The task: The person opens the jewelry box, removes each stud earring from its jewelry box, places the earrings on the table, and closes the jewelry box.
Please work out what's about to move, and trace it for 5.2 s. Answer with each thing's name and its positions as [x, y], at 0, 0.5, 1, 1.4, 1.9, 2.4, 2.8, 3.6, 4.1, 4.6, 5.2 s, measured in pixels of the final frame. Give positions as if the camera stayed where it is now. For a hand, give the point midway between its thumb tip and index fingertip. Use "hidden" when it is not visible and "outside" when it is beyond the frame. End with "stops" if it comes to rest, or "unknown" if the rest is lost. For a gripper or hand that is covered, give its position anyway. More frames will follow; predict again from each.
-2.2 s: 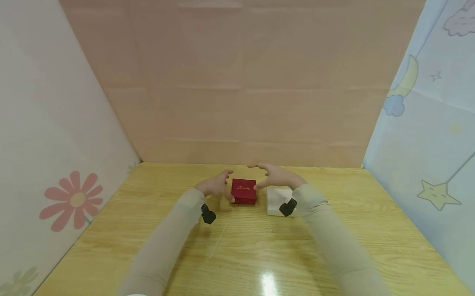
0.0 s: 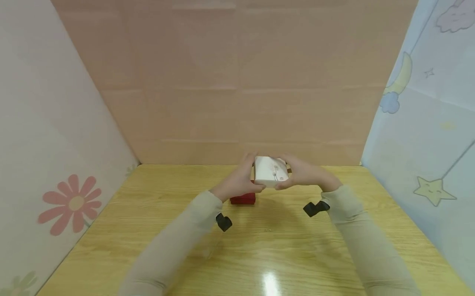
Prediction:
white jewelry box base with black lining: [270, 178] [263, 181] [264, 190] [266, 191] [265, 190] [265, 190] [265, 190] stops
white box lid with flower print: [271, 169] [263, 173] [264, 182] [266, 183] [264, 185] [263, 184] [264, 183] [271, 178] [292, 168] [297, 191] [295, 196]
left hand: [267, 170] [260, 178] [262, 188] [263, 189] [263, 190] stops
right hand: [277, 173] [269, 176] [271, 184] [261, 186] [256, 193] [257, 193] [257, 193] [266, 181] [289, 169] [291, 191] [289, 200]

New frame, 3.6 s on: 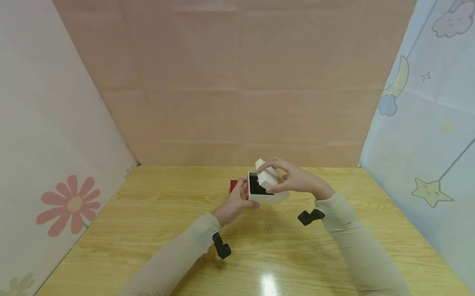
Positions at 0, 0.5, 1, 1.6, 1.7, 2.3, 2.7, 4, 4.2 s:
white jewelry box base with black lining: [264, 187] [263, 187] [264, 187] [263, 188] [264, 187] [264, 188] [263, 189] [250, 226] [251, 225]
white box lid with flower print: [271, 179] [292, 170] [296, 192] [295, 197] stops
flower stud earring: hidden [270, 183] [271, 184] [270, 185] [270, 184] [270, 185] [270, 186] [257, 223] [258, 224]
flower stud earring: hidden [262, 183] [262, 184] [262, 184] [263, 183] [263, 184] [262, 185] [250, 221] [251, 220]
left hand: [261, 192] [259, 193] [260, 193] [260, 193] [260, 193] [260, 194] [260, 195] [244, 228] [246, 228]
right hand: [267, 182] [289, 170] [290, 192] [288, 201] [288, 201] [287, 192] [288, 186] [290, 192] [291, 192]

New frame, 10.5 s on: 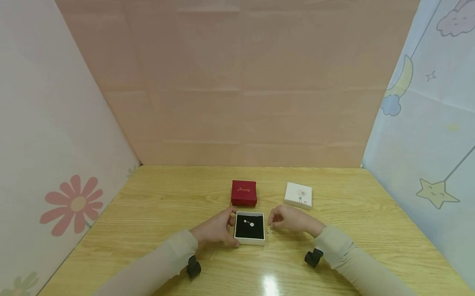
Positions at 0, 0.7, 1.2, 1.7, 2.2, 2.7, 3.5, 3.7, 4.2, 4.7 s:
flower stud earring: [250, 224] [250, 224] [250, 224] [250, 224] [250, 224] [250, 224] [244, 222] [244, 222] [246, 216] [262, 202]
right hand: [275, 228] [274, 229] [273, 221] [261, 212] [248, 216] [246, 224] [247, 227] [247, 227] [249, 218] [265, 205]

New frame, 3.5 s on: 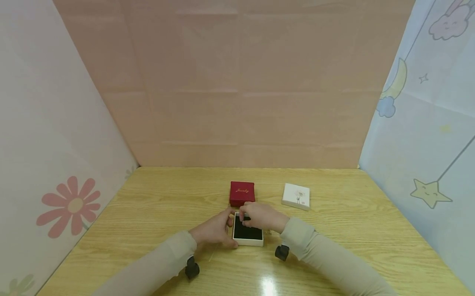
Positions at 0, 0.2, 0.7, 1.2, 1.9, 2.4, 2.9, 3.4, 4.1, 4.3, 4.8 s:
flower stud earring: [243, 223] [243, 223] [245, 216] [260, 202] [273, 214] [272, 223] stops
right hand: [246, 227] [246, 227] [248, 218] [264, 205] [277, 216] [277, 224] stops

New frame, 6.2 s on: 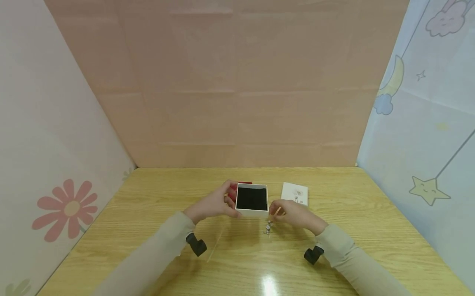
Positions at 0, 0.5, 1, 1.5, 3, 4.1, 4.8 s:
white box lid with flower print: [295, 195] [295, 195] [295, 195] [294, 194] [256, 188] stops
right hand: [276, 220] [278, 216] [292, 192] [301, 194] [261, 190] [263, 193] [263, 194]

